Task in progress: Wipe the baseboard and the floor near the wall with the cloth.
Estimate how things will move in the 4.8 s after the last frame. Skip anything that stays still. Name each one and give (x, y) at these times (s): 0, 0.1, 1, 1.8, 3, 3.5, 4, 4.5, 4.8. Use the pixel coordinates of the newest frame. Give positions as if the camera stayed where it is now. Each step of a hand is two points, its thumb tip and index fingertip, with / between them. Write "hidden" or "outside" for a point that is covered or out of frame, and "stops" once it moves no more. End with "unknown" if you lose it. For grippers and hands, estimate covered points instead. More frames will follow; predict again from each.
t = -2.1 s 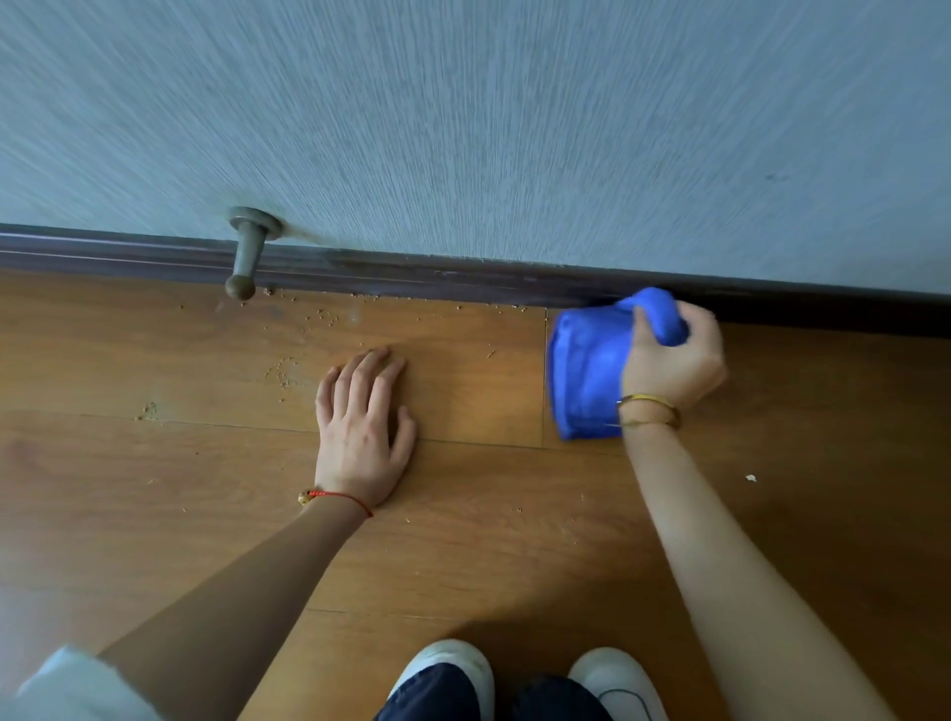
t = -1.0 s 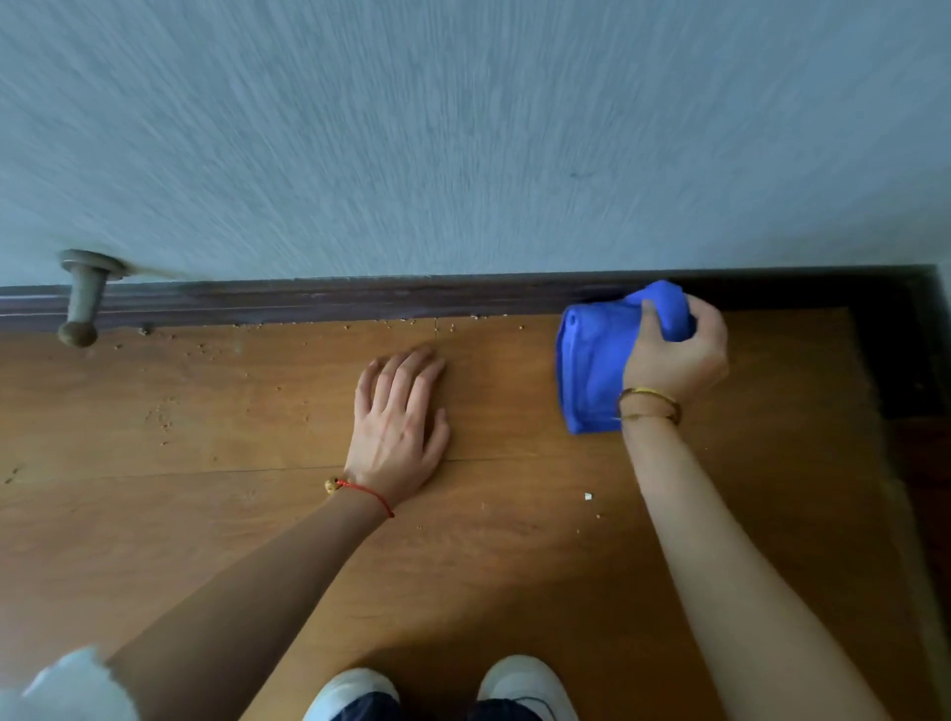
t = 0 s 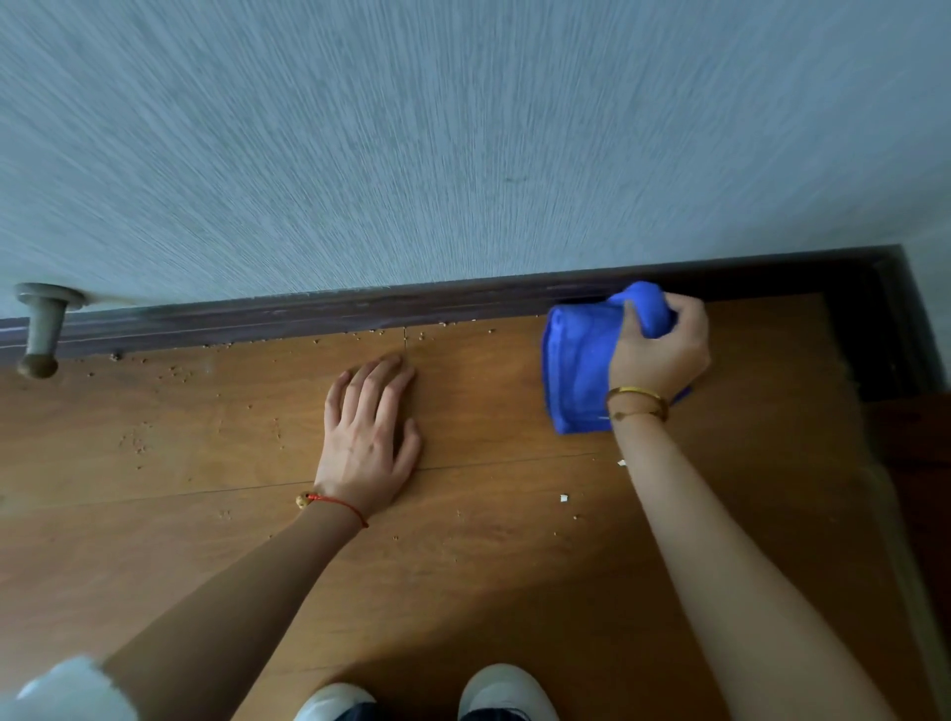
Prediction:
blue cloth: (599, 361) (596, 360) (660, 353) (466, 379) (302, 391) (381, 386) (461, 379) (572, 366) (569, 369)
left hand: (408, 418)/(403, 369) (408, 418)/(403, 370) (407, 418)/(405, 370) (333, 432)/(331, 390) (246, 463)/(240, 413) (247, 462)/(240, 415) (310, 434)/(304, 393) (417, 392)/(411, 350) (427, 397)/(421, 353)
right hand: (632, 308)/(651, 305) (630, 306)/(648, 305) (694, 296)/(713, 299) (489, 326)/(496, 323) (320, 333)/(322, 329) (398, 330)/(400, 324) (480, 323)/(488, 315) (600, 311)/(617, 305) (604, 315)/(616, 306)

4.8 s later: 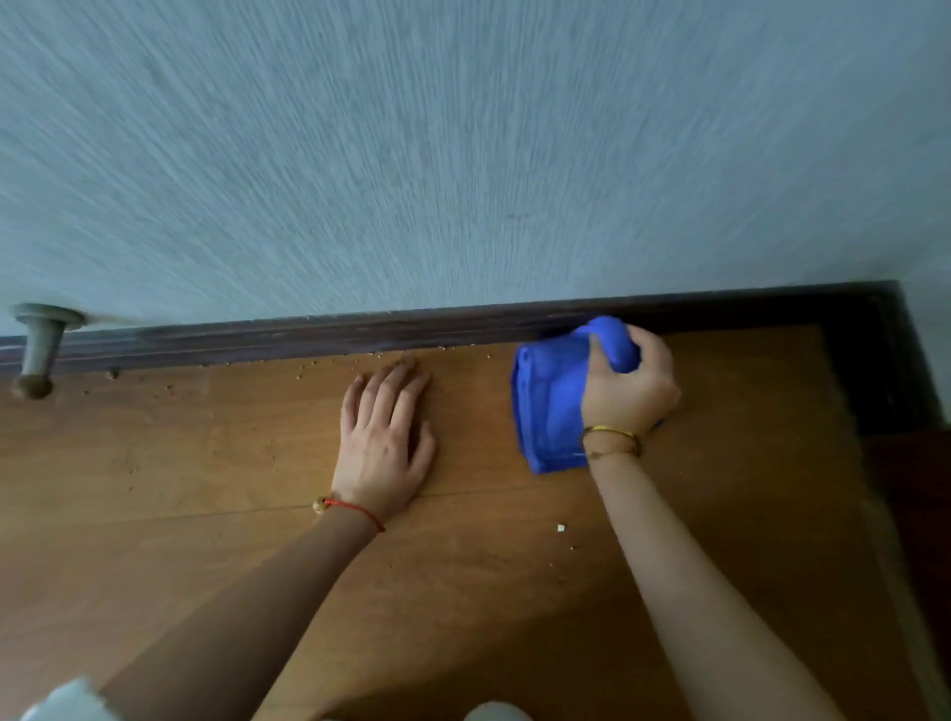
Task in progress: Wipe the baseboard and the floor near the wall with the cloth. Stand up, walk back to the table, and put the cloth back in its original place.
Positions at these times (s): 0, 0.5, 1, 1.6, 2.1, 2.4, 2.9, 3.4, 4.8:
blue cloth: (568, 395) (618, 388) (601, 390) (660, 381) (677, 377) (576, 396) (551, 402) (535, 400) (552, 515)
left hand: (424, 421)/(419, 376) (423, 420)/(419, 376) (422, 421)/(420, 375) (423, 421)/(420, 376) (421, 420)/(419, 377) (422, 421)/(419, 376) (421, 420)/(419, 376) (420, 421)/(419, 377) (320, 480)/(322, 449)
right hand: (603, 342)/(614, 334) (658, 333)/(673, 326) (638, 336)/(651, 333) (697, 326)/(716, 329) (713, 323)/(732, 325) (602, 340)/(620, 338) (577, 349)/(585, 349) (565, 349)/(573, 345) (558, 468)/(574, 435)

